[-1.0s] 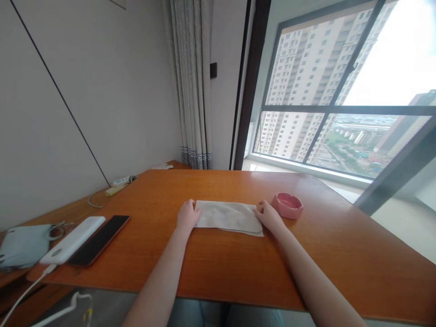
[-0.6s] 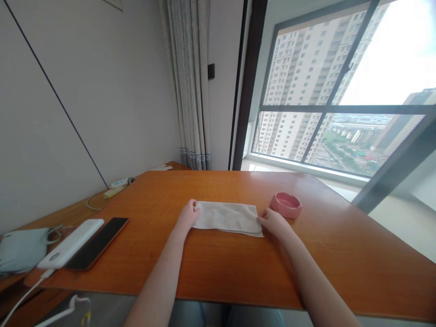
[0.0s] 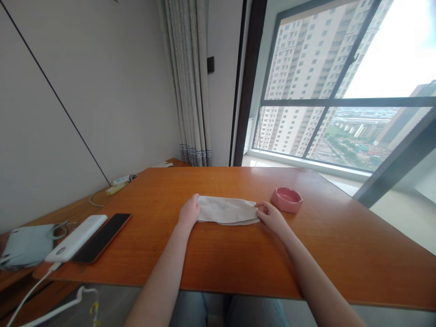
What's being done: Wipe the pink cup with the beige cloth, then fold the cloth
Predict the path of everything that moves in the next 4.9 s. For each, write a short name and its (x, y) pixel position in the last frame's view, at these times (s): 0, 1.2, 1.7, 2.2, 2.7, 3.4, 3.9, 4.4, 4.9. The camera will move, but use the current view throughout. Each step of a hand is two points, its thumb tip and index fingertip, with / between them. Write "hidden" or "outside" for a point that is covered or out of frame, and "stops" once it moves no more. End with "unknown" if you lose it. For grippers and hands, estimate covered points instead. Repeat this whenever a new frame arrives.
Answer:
beige cloth: (228, 210) (229, 212) (229, 213) (225, 212) (222, 211) (219, 211) (232, 212) (233, 213) (236, 217)
left hand: (197, 204)/(198, 195) (200, 208)/(202, 201) (218, 210)/(220, 201) (212, 209)/(208, 200) (201, 207)/(195, 210) (199, 199)/(195, 190) (244, 223)/(248, 212) (245, 232)/(244, 228) (234, 217)/(232, 206)
right hand: (259, 213)/(255, 208) (259, 228)/(257, 226) (243, 211)/(243, 205) (231, 211)/(239, 202) (230, 209)/(237, 197) (224, 214)/(228, 205) (243, 205)/(242, 204) (247, 210)/(248, 209) (243, 207)/(246, 207)

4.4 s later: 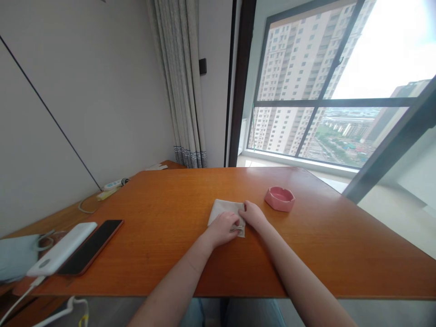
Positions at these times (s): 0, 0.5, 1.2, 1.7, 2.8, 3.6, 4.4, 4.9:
beige cloth: (228, 214) (230, 218) (296, 231) (313, 233) (311, 233) (311, 233) (311, 233) (306, 232)
pink faceted cup: (280, 198) (280, 198) (280, 198) (280, 198) (280, 198) (273, 197) (169, 203) (146, 204)
left hand: (240, 233)/(239, 229) (229, 219)/(227, 207) (227, 209)/(226, 202) (227, 211)/(227, 210) (221, 220)/(225, 219) (230, 220)/(230, 220) (173, 215)/(171, 213) (152, 211)/(150, 206)
right hand: (241, 210)/(242, 209) (238, 207)/(241, 208) (307, 217)/(301, 205) (287, 207)/(284, 200) (221, 219)/(213, 215) (271, 204)/(278, 206) (257, 219)/(257, 206) (316, 228)/(321, 233)

